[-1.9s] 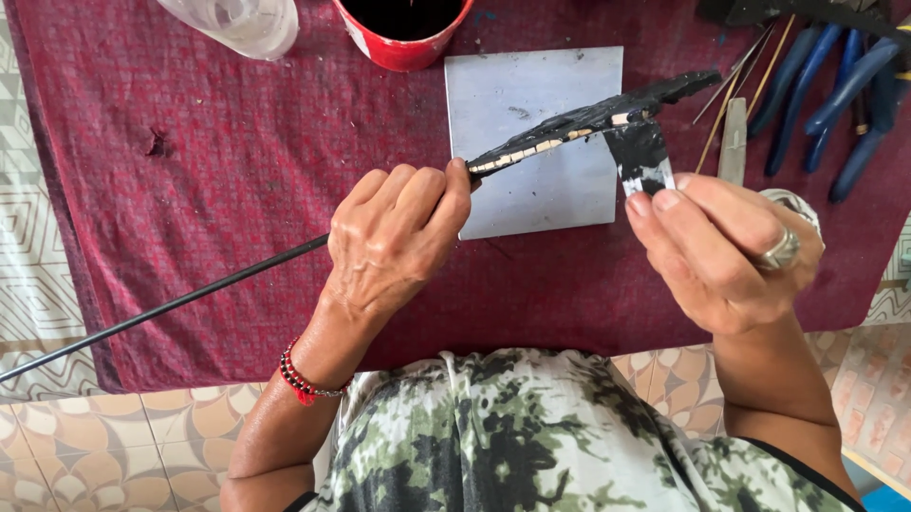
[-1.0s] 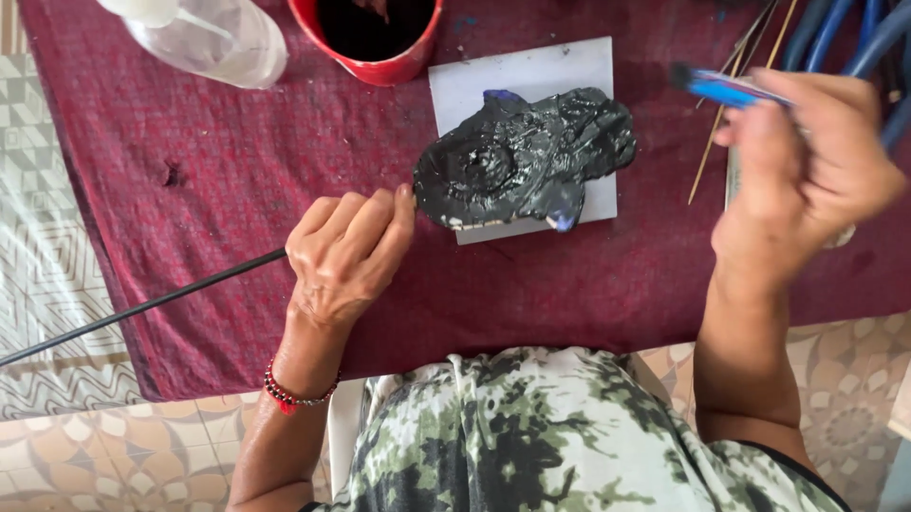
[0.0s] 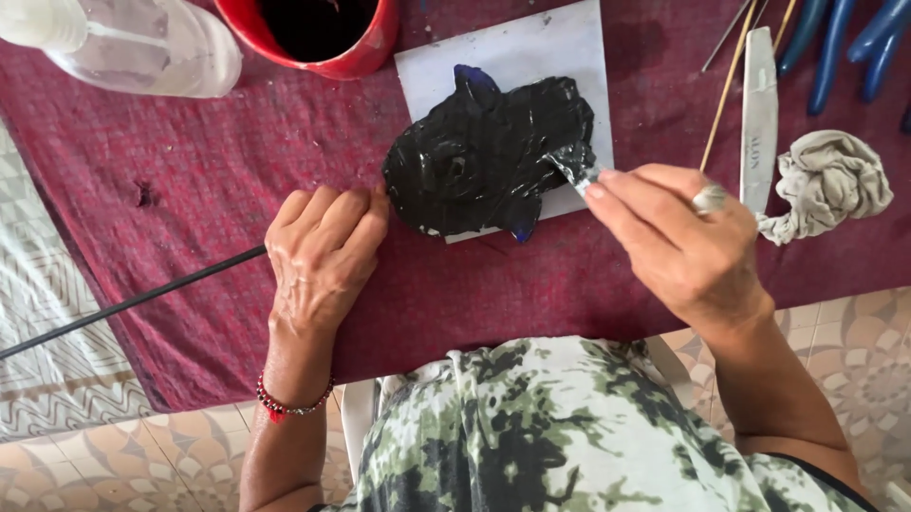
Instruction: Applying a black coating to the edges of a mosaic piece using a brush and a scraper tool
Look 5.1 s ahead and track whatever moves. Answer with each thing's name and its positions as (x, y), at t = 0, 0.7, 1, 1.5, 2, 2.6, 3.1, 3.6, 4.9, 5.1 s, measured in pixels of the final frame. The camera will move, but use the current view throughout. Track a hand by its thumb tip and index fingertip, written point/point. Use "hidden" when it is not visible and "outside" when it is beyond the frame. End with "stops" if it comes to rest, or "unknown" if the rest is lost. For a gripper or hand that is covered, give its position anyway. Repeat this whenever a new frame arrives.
black-coated fish mosaic on a rod: (487, 156) (486, 156) (485, 156) (484, 156) (485, 154) (486, 153) (492, 144) (494, 153) (509, 143) (507, 138)
blue and white flat scraper: (579, 172) (588, 187) (574, 126) (568, 141) (524, 222) (549, 198) (603, 187) (633, 134) (638, 62) (633, 48)
left hand: (376, 179)/(375, 212) (377, 180)/(374, 220) (376, 181)/(374, 218) (376, 182)/(376, 215) (378, 182)/(378, 215) (380, 186)/(379, 214) (383, 186)/(386, 198) (367, 187)/(381, 187) (361, 177)/(374, 179) (359, 167)/(370, 180)
right hand: (594, 180)/(593, 181) (596, 200)/(600, 194) (585, 135)/(587, 133) (582, 154)/(585, 149) (521, 230)/(530, 224) (542, 206)/(554, 199) (653, 181)/(649, 176) (657, 93)/(688, 106) outside/(689, 15) outside/(676, 16)

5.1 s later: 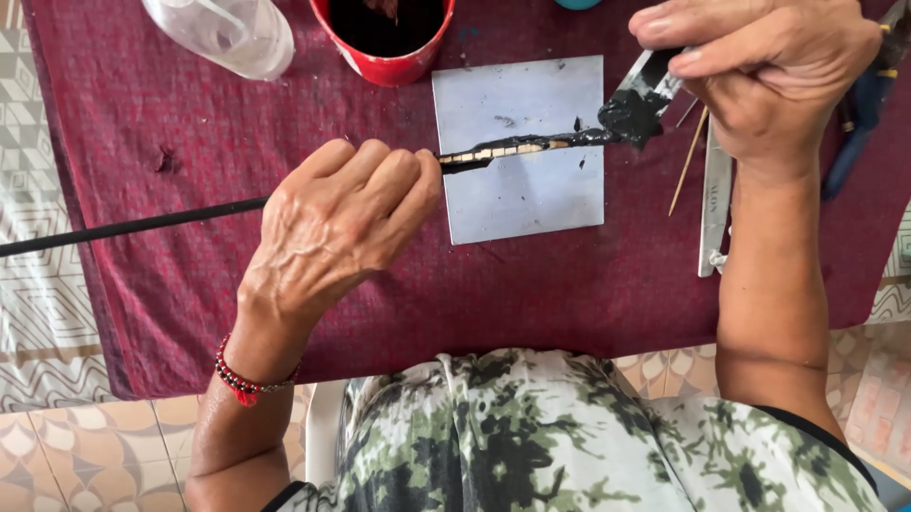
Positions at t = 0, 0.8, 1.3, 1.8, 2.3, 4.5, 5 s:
black-coated fish mosaic on a rod: (545, 142) (538, 167) (551, 191) (551, 191) (538, 161) (541, 186) (542, 182)
blue and white flat scraper: (643, 91) (556, 130) (566, 121) (621, 124) (724, 136) hidden hidden
left hand: (414, 150)/(419, 164) (418, 161)/(426, 169) (429, 179)/(434, 193) (435, 184)/(432, 197) (424, 188)/(429, 183) (423, 192)/(428, 193) (423, 187)/(428, 192)
right hand: (666, 49)/(677, 73) (582, 91)/(580, 94) (565, 78)/(588, 97) (634, 68)/(648, 74) (763, 197)/(782, 187) unknown

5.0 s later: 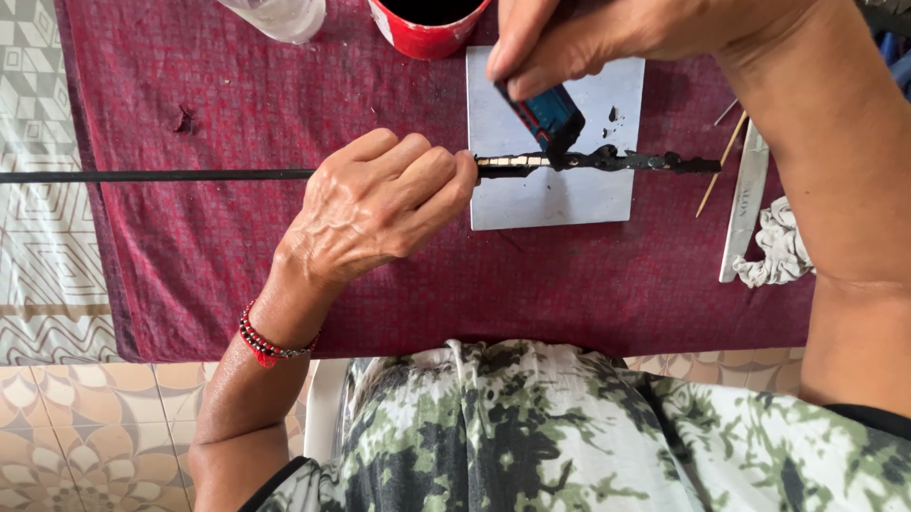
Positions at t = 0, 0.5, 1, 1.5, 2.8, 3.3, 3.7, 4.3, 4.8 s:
blue and white flat scraper: hidden (572, 121) (531, 118) (624, 71) (569, 84) (607, 72) (565, 122) (579, 86) (574, 94)

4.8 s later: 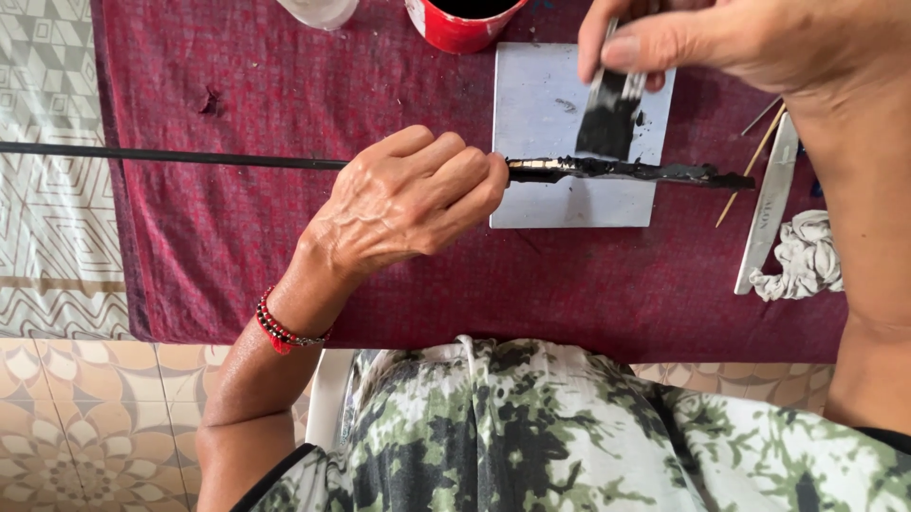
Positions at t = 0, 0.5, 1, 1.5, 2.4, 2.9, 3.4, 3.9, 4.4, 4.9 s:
black-coated fish mosaic on a rod: (619, 169) (620, 170) (615, 174) (612, 179) (628, 182) (616, 181) (626, 183) (617, 192) stops
blue and white flat scraper: (613, 97) (575, 115) (568, 117) (570, 100) (608, 99) (632, 134) (588, 170) (589, 140) (569, 138) (573, 140)
left hand: (488, 160)/(489, 169) (493, 160)/(492, 166) (494, 175)/(492, 176) (494, 183)/(496, 177) (498, 173)/(504, 170) (502, 167)/(502, 172) (501, 174)/(502, 173) (498, 187)/(500, 182) (506, 194)/(499, 188) (507, 194)/(499, 190)
right hand: (603, 57)/(589, 73) (550, 82)/(542, 97) (544, 82)/(530, 88) (547, 65)/(539, 75) (593, 70)/(581, 93) (759, 79)/(757, 66) (571, 155)/(602, 93) (593, 94)/(689, 77) (550, 103)/(555, 83) (549, 107)/(533, 111)

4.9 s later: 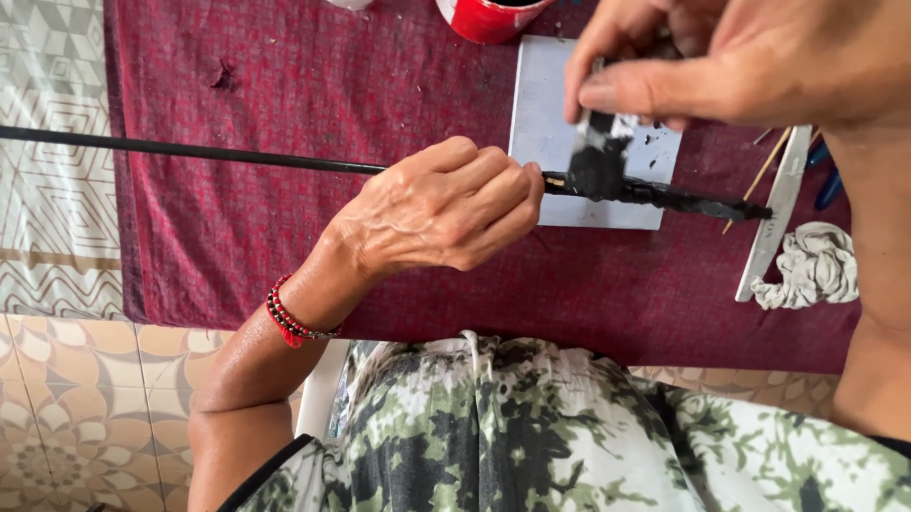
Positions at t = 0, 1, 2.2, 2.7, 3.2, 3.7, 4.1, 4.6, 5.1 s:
black-coated fish mosaic on a rod: (646, 193) (641, 197) (641, 200) (641, 198) (641, 200) (644, 200) (634, 191) (610, 187) (648, 194)
blue and white flat scraper: (602, 137) (599, 159) (622, 125) (626, 155) (624, 166) (627, 170) (694, 181) (664, 183) (671, 175)
right hand: (581, 102)/(563, 105) (618, 146)/(615, 132) (657, 118)/(644, 106) (672, 183)/(641, 178) (670, 198)/(642, 192) (686, 203)/(650, 194) (754, 208)/(721, 213) (728, 213)/(683, 199) (727, 194)/(688, 179)

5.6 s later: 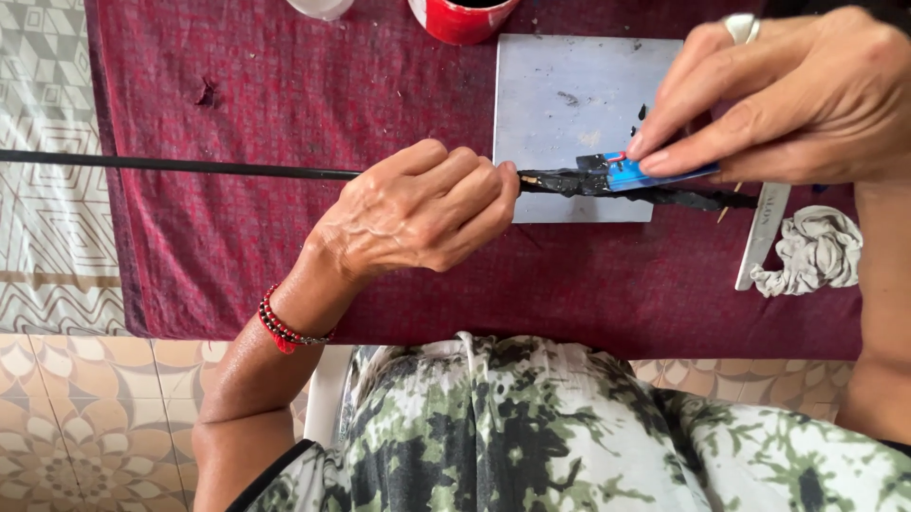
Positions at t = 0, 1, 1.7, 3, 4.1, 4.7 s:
black-coated fish mosaic on a rod: (623, 189) (616, 182) (597, 181) (631, 189) (625, 184) (627, 170)
blue and white flat scraper: (638, 171) (573, 231) (643, 191) (642, 114) (709, 193) (752, 131)
left hand: (509, 180)/(505, 175) (499, 185)/(498, 176) (499, 188)/(501, 179) (504, 177)/(509, 176) (500, 173)/(505, 173) (498, 153)/(496, 173)
right hand: (672, 175)/(645, 161) (570, 261)/(568, 258) (664, 201)/(662, 191) (642, 96)/(664, 56) (767, 239)/(720, 250) (775, 92)/(819, 52)

